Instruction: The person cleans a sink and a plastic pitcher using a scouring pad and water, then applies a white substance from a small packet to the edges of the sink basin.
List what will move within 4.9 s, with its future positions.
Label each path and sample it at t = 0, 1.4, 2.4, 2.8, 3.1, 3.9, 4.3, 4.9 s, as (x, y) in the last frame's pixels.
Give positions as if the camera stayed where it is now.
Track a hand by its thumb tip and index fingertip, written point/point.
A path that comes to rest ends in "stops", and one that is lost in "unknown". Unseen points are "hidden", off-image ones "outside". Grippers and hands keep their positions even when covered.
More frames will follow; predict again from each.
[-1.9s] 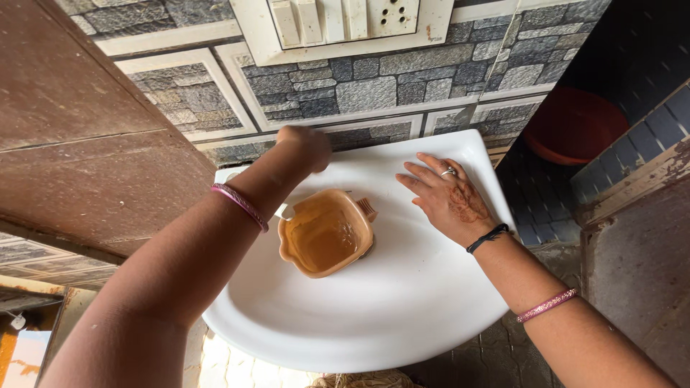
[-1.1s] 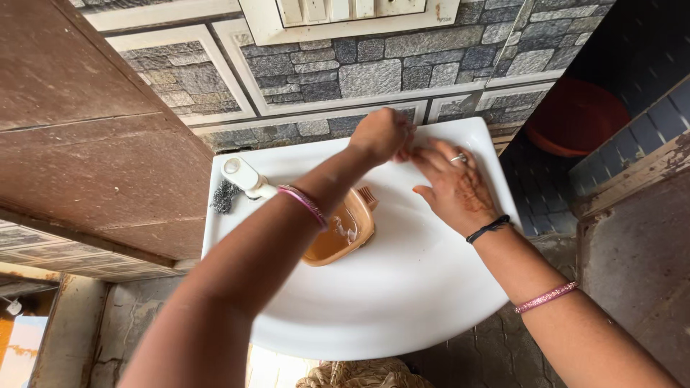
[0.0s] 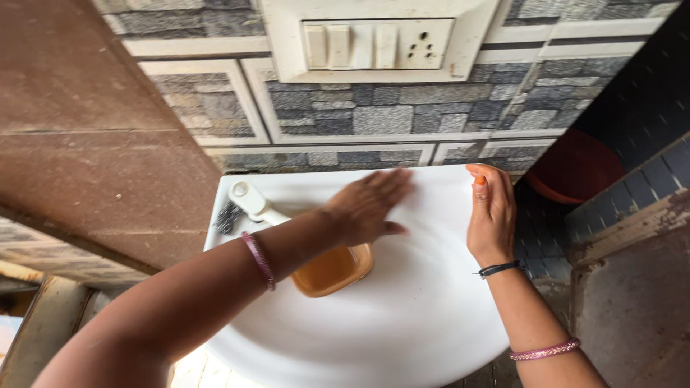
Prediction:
left hand: (404, 233)/(412, 183) (472, 261)/(439, 196) (463, 241)/(451, 201) (368, 248)/(365, 238) (335, 245)/(332, 248) (342, 250)/(340, 254) (374, 221)/(360, 235) (409, 241)/(409, 245)
right hand: (481, 177)/(471, 167) (476, 178)/(462, 171) (496, 180)/(465, 167) (436, 206)/(438, 188) (430, 212)/(431, 194) (432, 213)/(426, 206) (427, 231)/(424, 202) (477, 201)/(465, 185)

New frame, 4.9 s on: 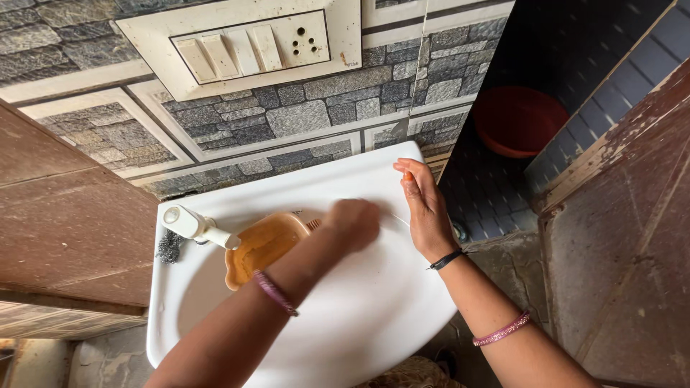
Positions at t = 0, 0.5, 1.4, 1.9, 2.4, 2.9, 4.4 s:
left hand: (367, 229)/(369, 232) (361, 221)/(350, 226) (413, 281)/(413, 274) (326, 234)/(324, 235) (297, 257)/(291, 263) (357, 255)/(361, 262) (415, 334)/(409, 290)
right hand: (408, 177)/(398, 164) (401, 180)/(398, 164) (429, 166)/(404, 160) (434, 166)/(402, 162) (386, 190)/(374, 197) stops

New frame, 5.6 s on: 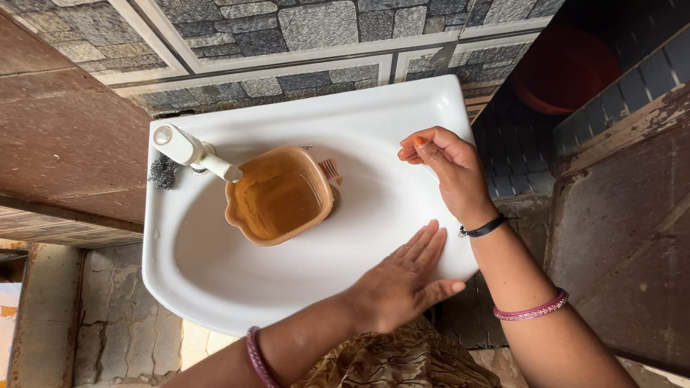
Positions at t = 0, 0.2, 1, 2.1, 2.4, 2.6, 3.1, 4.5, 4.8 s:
orange plastic pitcher: (280, 195) (280, 195) (280, 195) (280, 195) (280, 195) (280, 195) (280, 195) (258, 193) (243, 193)
left hand: (455, 287)/(437, 230) (411, 247)/(387, 206) (425, 226)/(422, 221) (309, 202)/(301, 206) (309, 210)/(294, 215) (414, 203)/(405, 221) (313, 173)/(300, 179) (275, 217)/(283, 212) (269, 226)/(270, 220)
right hand: (421, 142)/(407, 146) (427, 140)/(412, 144) (428, 140)/(411, 146) (394, 202)/(382, 198) (404, 213)/(379, 206) (394, 213)/(403, 214) (396, 199)/(377, 193) (336, 287)/(329, 257) (334, 268)/(347, 216)

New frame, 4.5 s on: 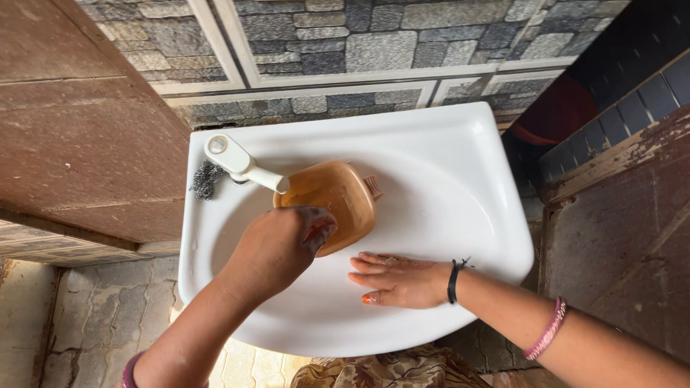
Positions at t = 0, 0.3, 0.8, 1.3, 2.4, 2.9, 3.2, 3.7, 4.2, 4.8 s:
left hand: (325, 231)/(329, 226) (316, 240)/(316, 234) (321, 257)/(324, 238) (319, 260)/(324, 236) (319, 263)/(324, 240) (319, 257)/(325, 237) (318, 260)/(326, 235) (321, 258)/(326, 232) (320, 256)/(324, 235) (315, 256)/(324, 232)
right hand: (369, 302)/(355, 273) (365, 283)/(372, 232) (359, 275)/(369, 231) (373, 272)/(388, 226) (352, 296)/(378, 251) (382, 258)/(408, 208) (381, 270)/(402, 219) (362, 270)/(382, 222) (342, 295)/(361, 268) (383, 357)/(376, 279)

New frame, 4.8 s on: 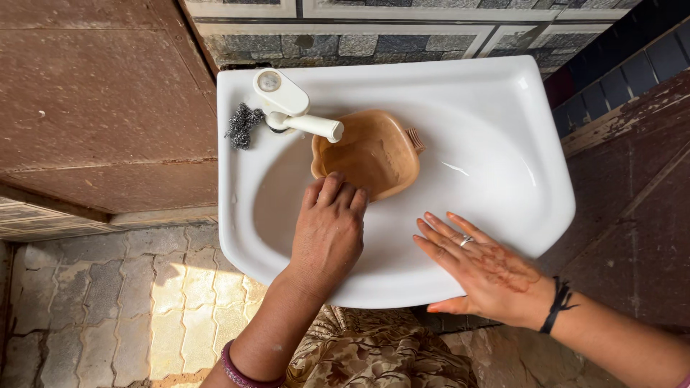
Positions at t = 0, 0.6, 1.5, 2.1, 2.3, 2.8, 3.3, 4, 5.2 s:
orange plastic pitcher: (365, 155) (354, 155) (404, 163) (394, 159) (387, 154) (381, 159) stops
left hand: (351, 215)/(359, 189) (348, 209)/(352, 190) (407, 229)/(423, 208) (409, 223)/(412, 199) (416, 216)/(414, 181) (450, 229)/(445, 199) (379, 260)/(384, 245) (362, 263)/(364, 259) (201, 157)/(149, 117)
right hand: (429, 310)/(417, 234) (488, 280)/(470, 215) (378, 199)/(373, 202) (387, 187)/(380, 189) (394, 166)/(403, 178) (472, 146)/(517, 83) (487, 134)/(518, 86) (541, 103)/(513, 76) (452, 131)/(431, 80)

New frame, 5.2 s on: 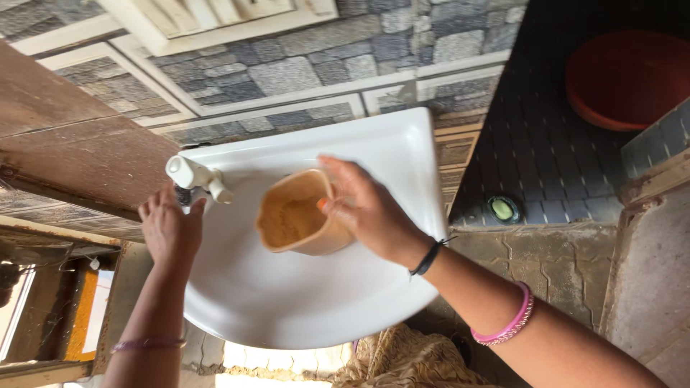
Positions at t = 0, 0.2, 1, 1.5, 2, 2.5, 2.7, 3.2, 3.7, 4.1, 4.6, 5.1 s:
orange plastic pitcher: (305, 212) (305, 212) (305, 212) (305, 212) (321, 212) (309, 214) stops
steel wool scouring pad: (184, 196) (193, 193) (267, 208) (321, 219) (310, 211) (298, 203) (311, 159) (424, 142) (443, 141) (451, 128) (454, 151) (446, 169)
left hand: (202, 204)/(170, 181) (193, 204)/(186, 190) (297, 233)/(297, 227) (299, 217)/(298, 195) (326, 259)/(329, 254) (312, 247)/(311, 242) (300, 241)/(301, 231) (309, 250)/(308, 239) (387, 252)/(392, 235) (384, 250)/(391, 237) (384, 248)/(392, 240) (383, 249)/(394, 242)
right hand: (321, 204)/(319, 159) (283, 221)/(278, 190) (316, 193)/(309, 182) (315, 192)/(310, 186) (339, 246)/(338, 240) (318, 203)/(297, 203) (306, 201)/(296, 202) (406, 153)/(406, 127) (438, 150)/(440, 141) (442, 138)/(444, 124) (449, 160)/(451, 148) (444, 175)/(443, 165)

